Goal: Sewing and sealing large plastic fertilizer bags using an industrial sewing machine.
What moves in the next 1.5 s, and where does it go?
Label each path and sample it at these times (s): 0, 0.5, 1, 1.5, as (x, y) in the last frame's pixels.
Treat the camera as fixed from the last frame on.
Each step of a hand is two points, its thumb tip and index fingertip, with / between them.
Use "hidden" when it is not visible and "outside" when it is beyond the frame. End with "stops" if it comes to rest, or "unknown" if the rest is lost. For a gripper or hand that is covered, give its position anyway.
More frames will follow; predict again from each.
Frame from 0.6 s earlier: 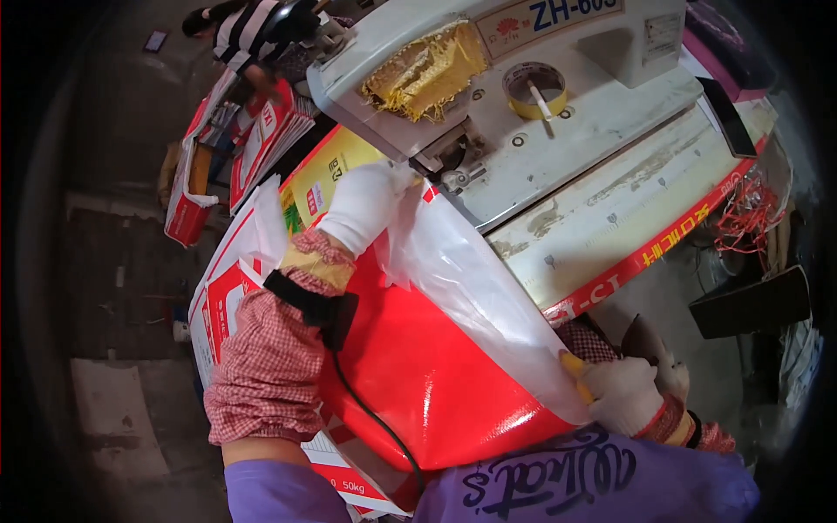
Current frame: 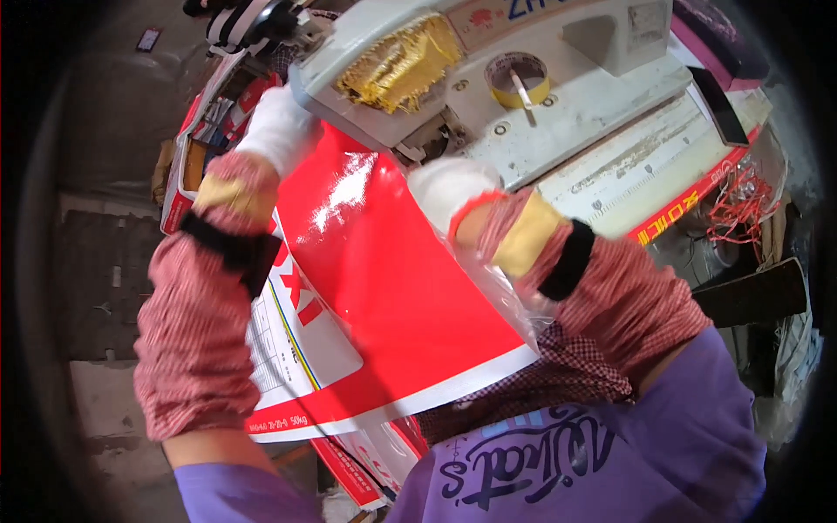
red and white fertilizer bag with clear liner: (373, 294) (336, 233) (372, 257) (358, 317)
left hand: (326, 113)/(324, 106) (495, 375)/(503, 366) (531, 400)/(551, 322) (448, 315)/(437, 309)
right hand: (418, 204)/(424, 196) (432, 200)/(429, 193) (428, 198)/(427, 188) (435, 194)/(436, 186)

